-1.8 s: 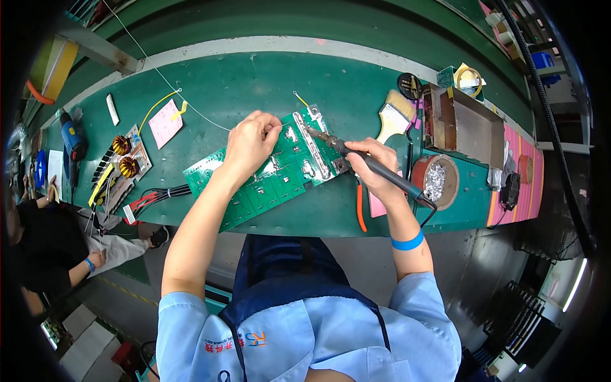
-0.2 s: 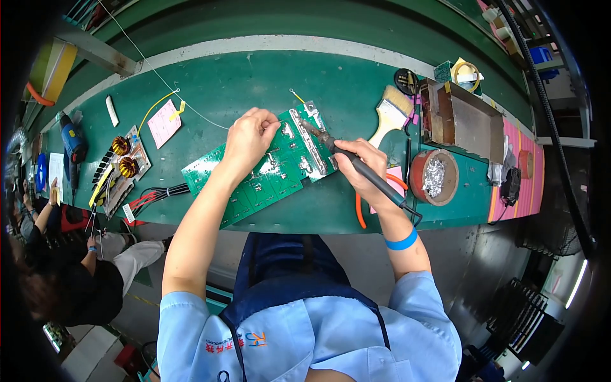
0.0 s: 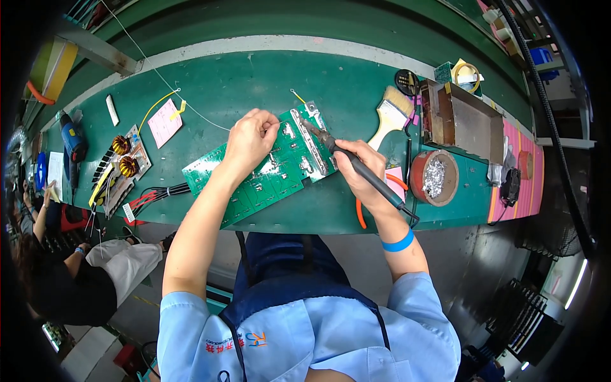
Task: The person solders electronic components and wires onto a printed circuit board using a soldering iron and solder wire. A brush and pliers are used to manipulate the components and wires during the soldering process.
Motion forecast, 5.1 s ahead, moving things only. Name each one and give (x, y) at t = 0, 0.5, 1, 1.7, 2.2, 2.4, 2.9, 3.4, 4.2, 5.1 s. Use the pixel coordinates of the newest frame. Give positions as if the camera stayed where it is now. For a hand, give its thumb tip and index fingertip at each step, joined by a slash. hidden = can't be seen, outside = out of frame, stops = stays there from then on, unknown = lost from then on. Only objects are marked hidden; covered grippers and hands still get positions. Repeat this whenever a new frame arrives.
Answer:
soldering iron: (357, 164) (364, 142) (371, 142) (367, 161) (365, 160) (369, 153) (370, 153) (369, 150) (375, 168) (371, 150)
solder wire: (196, 112) (194, 112) (194, 114) (198, 108) (199, 108) (200, 108) (199, 107) (201, 104) (196, 115) (207, 100)
left hand: (276, 127)/(274, 124) (272, 127)/(272, 122) (273, 127)/(274, 123) (281, 132)/(281, 127) (285, 131)/(282, 127) (282, 130)/(280, 127) (281, 131)/(280, 126) (285, 136)/(285, 131) (272, 140)/(273, 137) (291, 134)/(290, 132)
right hand: (337, 155)/(339, 143) (346, 136)/(342, 127) (354, 133)/(351, 125) (347, 153)/(347, 142) (344, 156)/(342, 142) (347, 149)/(345, 139) (353, 146)/(349, 138) (351, 146)/(346, 138) (358, 163)/(356, 153) (348, 147)/(344, 140)

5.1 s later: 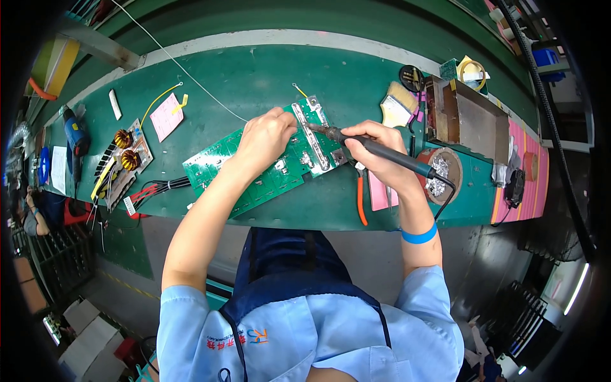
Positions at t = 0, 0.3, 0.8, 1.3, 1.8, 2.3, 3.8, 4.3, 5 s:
soldering iron: (372, 146) (374, 129) (374, 133) (372, 153) (372, 160) (371, 152) (373, 146) (364, 166) (360, 176)
solder wire: (208, 94) (210, 87) (203, 100) (199, 110) (202, 112) (202, 103) (204, 105) (202, 107) (207, 101)
left hand: (292, 129)/(291, 127) (293, 127)/(291, 124) (293, 157)/(296, 154) (289, 157)/(290, 153) (283, 135)/(286, 130) (289, 131)/(291, 126) (287, 129)/(286, 127) (282, 129)/(281, 127) (288, 132)/(287, 128)
right hand: (349, 143)/(346, 136) (348, 130)/(347, 125) (349, 133)/(346, 128) (351, 150)/(349, 139) (353, 157)/(351, 144) (353, 151)/(349, 138) (354, 144)/(351, 134) (347, 161)/(347, 147) (345, 171)/(347, 158)

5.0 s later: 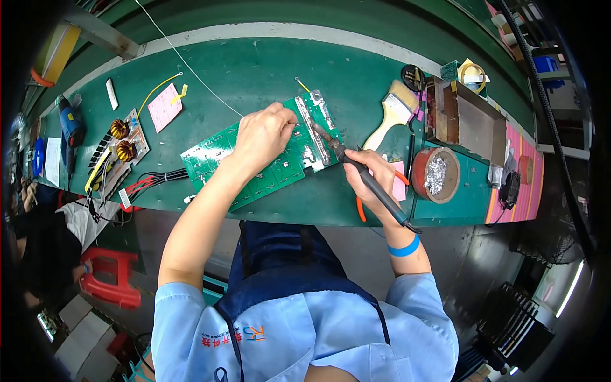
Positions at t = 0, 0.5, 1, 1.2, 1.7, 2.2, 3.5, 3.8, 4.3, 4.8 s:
soldering iron: (362, 172) (353, 178) (329, 181) (334, 182) (374, 158) (370, 155) (374, 149) (373, 144) stops
solder wire: (209, 91) (212, 91) (203, 98) (203, 99) (201, 99) (197, 97) (199, 98) (200, 98) (198, 98) (202, 85)
left hand: (290, 125)/(290, 122) (292, 126)/(292, 122) (281, 126)/(282, 121) (278, 127)/(280, 122) (277, 125)/(278, 121) (276, 126)/(277, 122) (276, 125)/(278, 119) (274, 124)/(278, 118) (271, 124)/(274, 119) (272, 116)/(275, 110)
right hand: (347, 166)/(349, 153) (339, 175)/(341, 163) (319, 174)/(321, 161) (323, 173)/(325, 161) (354, 149)/(352, 137) (350, 146)/(348, 134) (355, 141)/(354, 131) (351, 138)/(350, 128) (353, 135)/(351, 124) (356, 134)/(355, 124)

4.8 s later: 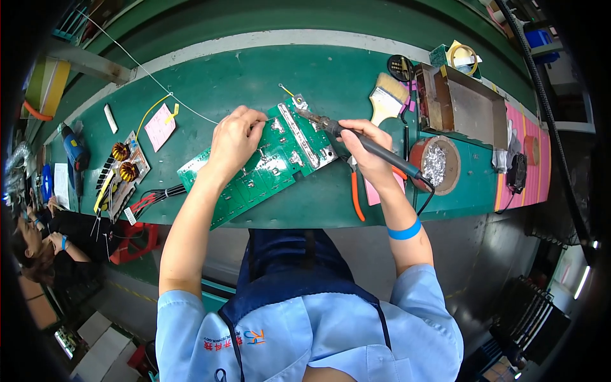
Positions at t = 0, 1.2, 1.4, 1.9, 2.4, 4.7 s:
soldering iron: (362, 140) (477, 168) (487, 145) (470, 131) (464, 124) (464, 124)
solder wire: (185, 106) (178, 91) (184, 77) (193, 85) stops
metal tweezers: (381, 174) (381, 174) (381, 174) (381, 174) (382, 172) (328, 134)
left hand: (259, 125)/(261, 119) (224, 86)/(229, 77) (224, 104)/(227, 88) (215, 177)/(213, 161) (261, 200)/(252, 174) (266, 200)/(263, 178)
right hand: (342, 133)/(340, 123) (483, 177)/(483, 167) (503, 168)/(495, 152) (490, 155)/(475, 143) (383, 181)/(389, 166) (344, 138)/(336, 134)

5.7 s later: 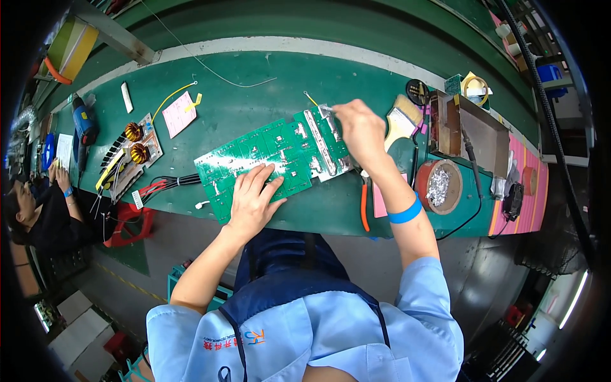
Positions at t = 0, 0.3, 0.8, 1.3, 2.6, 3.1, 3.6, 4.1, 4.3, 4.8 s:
green circuit board: (272, 160) (272, 160) (272, 160) (272, 160) (266, 161) (272, 156) (271, 155) (270, 160) (270, 145) (267, 166)
metal tweezers: (331, 110) (379, 129) (392, 167) (393, 155) (322, 163) (377, 152) (355, 126) stops
wooden-handled paint brush: (400, 123) (400, 123) (400, 123) (400, 123) (400, 123) (400, 123) (396, 121) (381, 112) (256, 200) (290, 149)
left hand: (279, 202)/(280, 179) (280, 202)/(280, 180) (217, 160)/(215, 154) (194, 192)/(195, 194) (210, 191)/(210, 176) (214, 195)/(212, 179) (222, 191)/(213, 178) (225, 183)/(218, 173) (233, 185)/(221, 171) (234, 186)/(222, 170)
right hand: (344, 116)/(338, 110) (382, 135)/(380, 125) (395, 174)/(397, 170) (400, 162)/(398, 153) (338, 155)/(326, 147) (379, 155)/(377, 146) (395, 131)/(391, 124) (369, 123)/(371, 114) (256, 221)/(266, 206) (283, 162)/(285, 161)

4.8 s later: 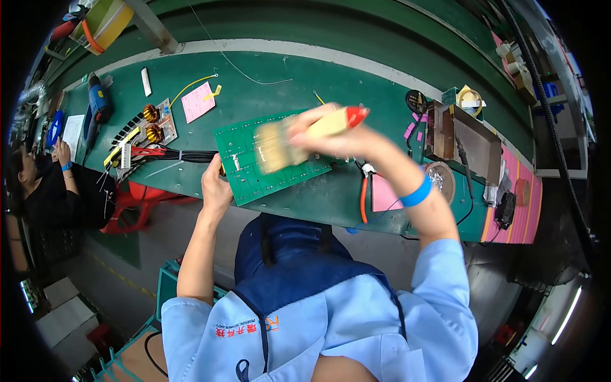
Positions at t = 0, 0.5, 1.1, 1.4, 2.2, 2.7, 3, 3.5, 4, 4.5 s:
green circuit board: (277, 156) (280, 154) (280, 153) (281, 153) (288, 149) (285, 152) (276, 154) (280, 156) (280, 157) (283, 160)
wooden-handled paint brush: (305, 132) (386, 110) (355, 168) (362, 162) (388, 102) (395, 148) (399, 150) (396, 172) stops
left hand: (245, 170)/(235, 155) (237, 182)/(233, 163) (237, 178)/(234, 162) (242, 177)/(237, 160) (242, 174)/(237, 157) (238, 181)/(233, 167) (217, 184)/(216, 172) (212, 143)/(210, 144) (265, 133)/(263, 124) (261, 141)/(268, 127)
right hand: (297, 143)/(299, 143) (367, 112)/(376, 118) (348, 171)/(355, 172) (341, 163)/(351, 163) (371, 102)/(376, 105) (383, 148)/(388, 150) (394, 156)/(396, 149) (369, 206)/(364, 194) (294, 205)/(287, 194) (294, 204)/(289, 190)

